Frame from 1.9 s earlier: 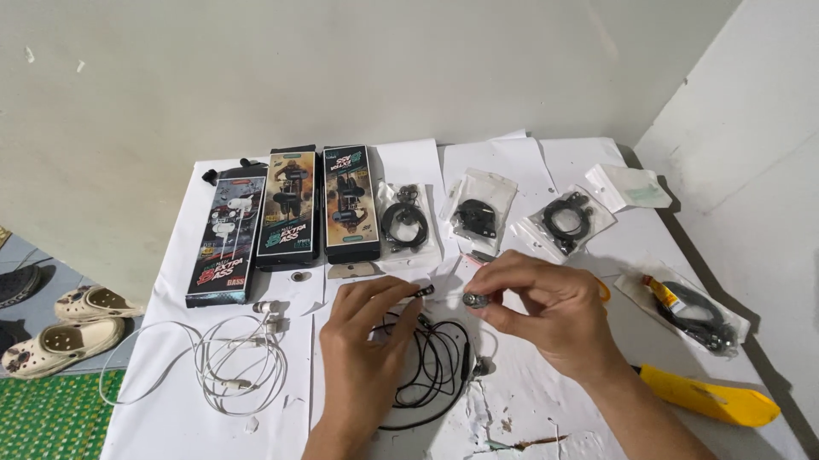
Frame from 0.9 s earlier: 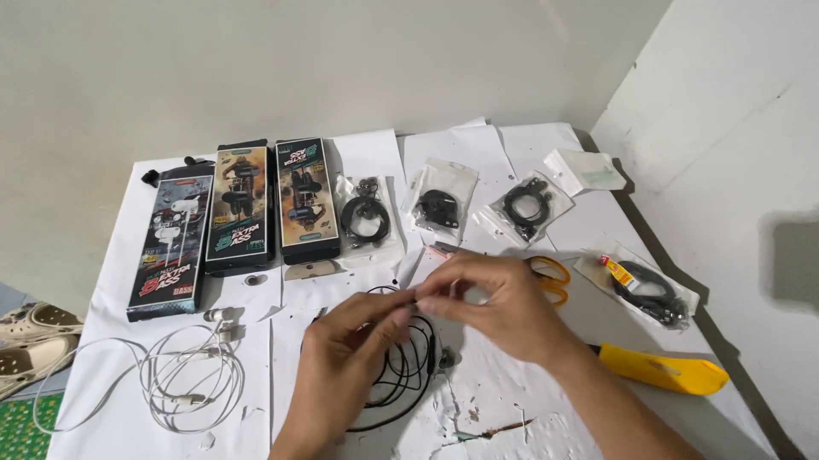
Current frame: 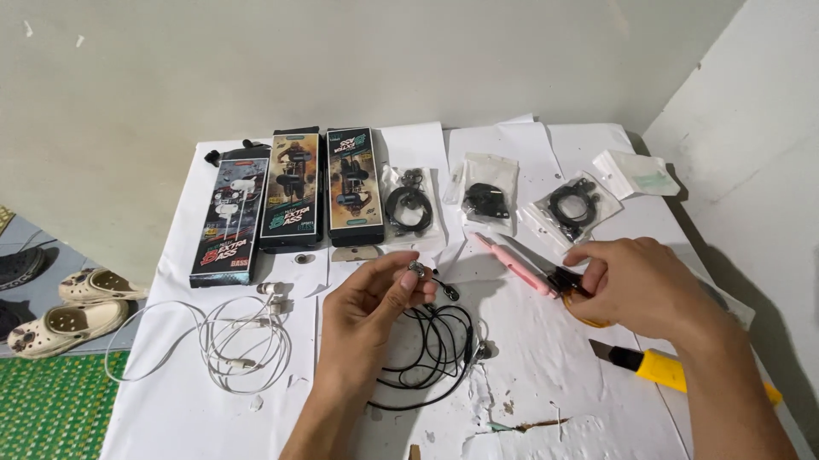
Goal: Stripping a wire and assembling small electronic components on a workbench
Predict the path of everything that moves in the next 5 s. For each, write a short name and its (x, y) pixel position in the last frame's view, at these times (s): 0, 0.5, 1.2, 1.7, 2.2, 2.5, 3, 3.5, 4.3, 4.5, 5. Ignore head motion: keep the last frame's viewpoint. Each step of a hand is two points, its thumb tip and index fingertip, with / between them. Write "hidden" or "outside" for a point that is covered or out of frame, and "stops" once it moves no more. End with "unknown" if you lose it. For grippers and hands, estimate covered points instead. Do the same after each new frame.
orange-handled scissors: (558, 277) (575, 281) (454, 296) (450, 297) (448, 293) (449, 294) (443, 304) (456, 297) (459, 295) (464, 292) (466, 294)
left hand: (411, 280)/(418, 259) (400, 272)/(403, 256) (407, 277)/(410, 262) (402, 278)/(402, 277) (407, 281)/(400, 276) (408, 283)/(400, 281) (410, 282)/(401, 275) (419, 289)/(402, 293) (415, 291)/(412, 276) (423, 293)/(424, 287) (415, 293)/(420, 275)
right hand: (578, 302)/(568, 281) (603, 300)/(583, 281) (453, 339)/(447, 267) (447, 333)/(443, 270) (445, 314)/(440, 259) (441, 321)/(439, 257) (446, 337)/(444, 281) (449, 316)/(443, 252) (455, 316)/(442, 251) (456, 317)/(451, 248) (455, 324)/(450, 250)

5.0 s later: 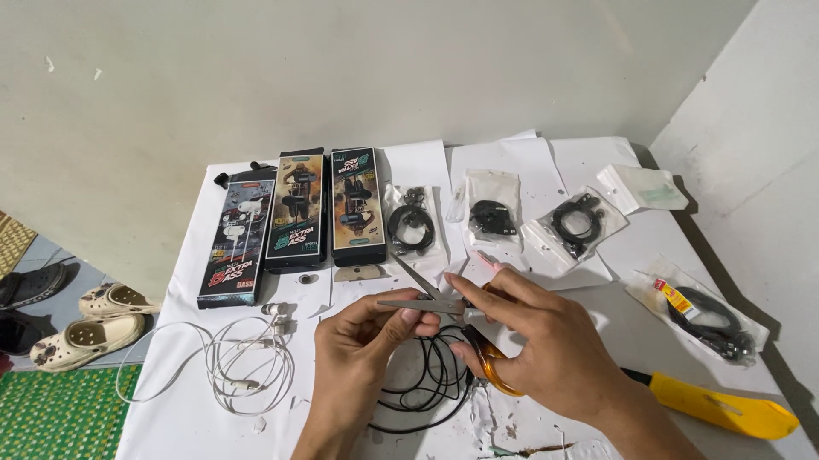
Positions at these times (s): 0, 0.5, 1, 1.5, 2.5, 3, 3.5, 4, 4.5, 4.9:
left hand: (414, 316)/(420, 297) (414, 313)/(419, 296) (411, 312)/(408, 298) (409, 315)/(415, 289) (417, 307)/(418, 301) (408, 306)/(411, 308) (412, 311)/(412, 312) (410, 311)/(414, 315) (420, 313)/(423, 301) (412, 309)/(418, 285)
right hand: (455, 347)/(447, 273) (462, 333)/(456, 290) (449, 345)/(451, 277) (451, 353)/(450, 268) (464, 351)/(463, 301) (467, 350)/(462, 308) (475, 356)/(465, 308) (456, 346)/(457, 289) (454, 341)/(453, 295) (450, 333)/(457, 285)

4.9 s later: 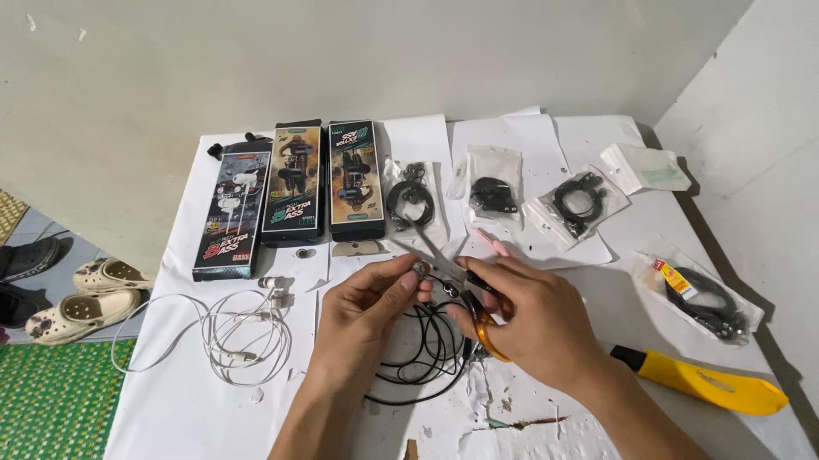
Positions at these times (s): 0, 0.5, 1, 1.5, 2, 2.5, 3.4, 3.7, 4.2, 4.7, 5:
left hand: (411, 284)/(417, 261) (419, 283)/(425, 287) (414, 280)/(416, 261) (411, 279)/(409, 273) (416, 282)/(418, 284) (419, 283)/(420, 279) (411, 276)/(412, 267) (409, 272)/(411, 260) (410, 274)/(409, 267) (402, 268)/(404, 261) (406, 272)/(395, 248)
right hand: (449, 308)/(457, 260) (450, 314)/(451, 262) (441, 311)/(451, 261) (451, 314)/(453, 264) (453, 320)/(454, 261) (458, 315)/(458, 272) (445, 329)/(444, 276) (446, 323)/(446, 273) (447, 318)/(447, 274) (442, 320)/(450, 266) (446, 313)/(450, 262)

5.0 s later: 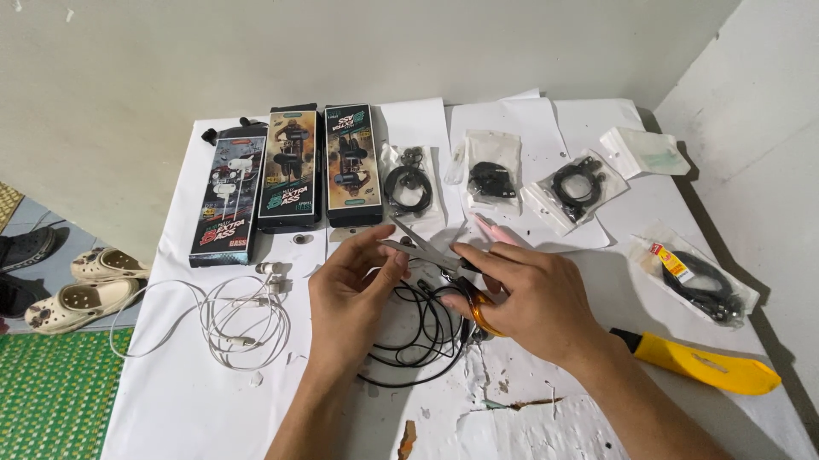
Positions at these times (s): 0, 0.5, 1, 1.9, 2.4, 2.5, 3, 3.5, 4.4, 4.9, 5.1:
left hand: (404, 256)/(393, 233) (402, 253)/(401, 239) (403, 253)/(399, 249) (403, 253)/(397, 245) (405, 257)/(397, 249) (408, 258)/(400, 251) (402, 258)/(397, 252) (377, 255)/(374, 240) (404, 257)/(396, 250) (395, 252)/(385, 234) (394, 251)/(381, 234)
right hand: (444, 297)/(448, 246) (449, 294)/(447, 252) (452, 287)/(452, 257) (442, 294)/(449, 252) (440, 295)/(450, 254) (440, 293)/(449, 250) (467, 300)/(455, 261) (455, 290)/(463, 262) (441, 298)/(448, 246) (451, 295)/(455, 256) (441, 300)/(452, 265)

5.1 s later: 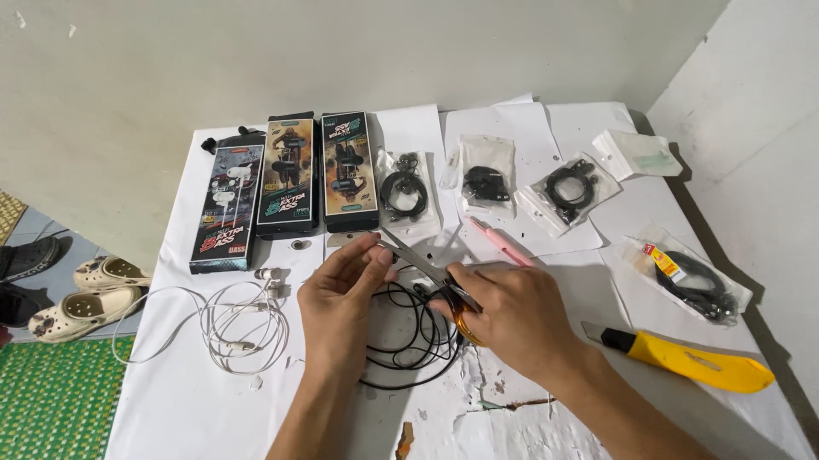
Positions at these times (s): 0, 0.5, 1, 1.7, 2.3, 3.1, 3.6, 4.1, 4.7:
left hand: (390, 255)/(377, 239) (388, 255)/(376, 238) (399, 265)/(390, 242) (394, 262)/(382, 241) (397, 264)/(376, 229) (398, 264)/(378, 227) (401, 266)/(378, 230) (401, 268)/(387, 236) (406, 276)/(397, 245)
right hand: (437, 304)/(447, 268) (421, 310)/(443, 277) (421, 310)/(449, 287) (417, 321)/(436, 265) (422, 319)/(440, 260) (416, 324)/(436, 274) (420, 318)/(438, 262) (433, 302)/(451, 263) (425, 327)/(445, 242)

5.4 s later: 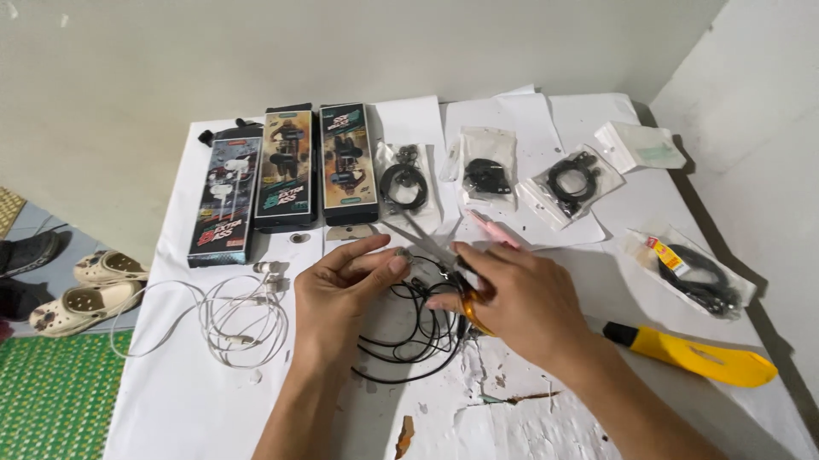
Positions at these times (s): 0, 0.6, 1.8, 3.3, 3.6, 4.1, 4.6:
black wired earphones: (407, 325) (411, 324) (413, 320) (408, 324) (415, 326) (423, 334) (426, 335)
orange-handled scissors: (457, 271) (457, 275) (543, 213) (545, 298) stops
left hand: (400, 264)/(389, 240) (408, 267)/(387, 227) (375, 240)/(377, 224) (392, 254)/(397, 239) (413, 264)/(410, 241) (433, 280)/(432, 261) (429, 282)/(438, 264)
right hand: (434, 307)/(454, 242) (429, 314)/(449, 246) (545, 244)/(556, 189) (445, 283)/(444, 263) (455, 271)/(448, 255) (442, 286)/(436, 264) (449, 277)/(445, 261)

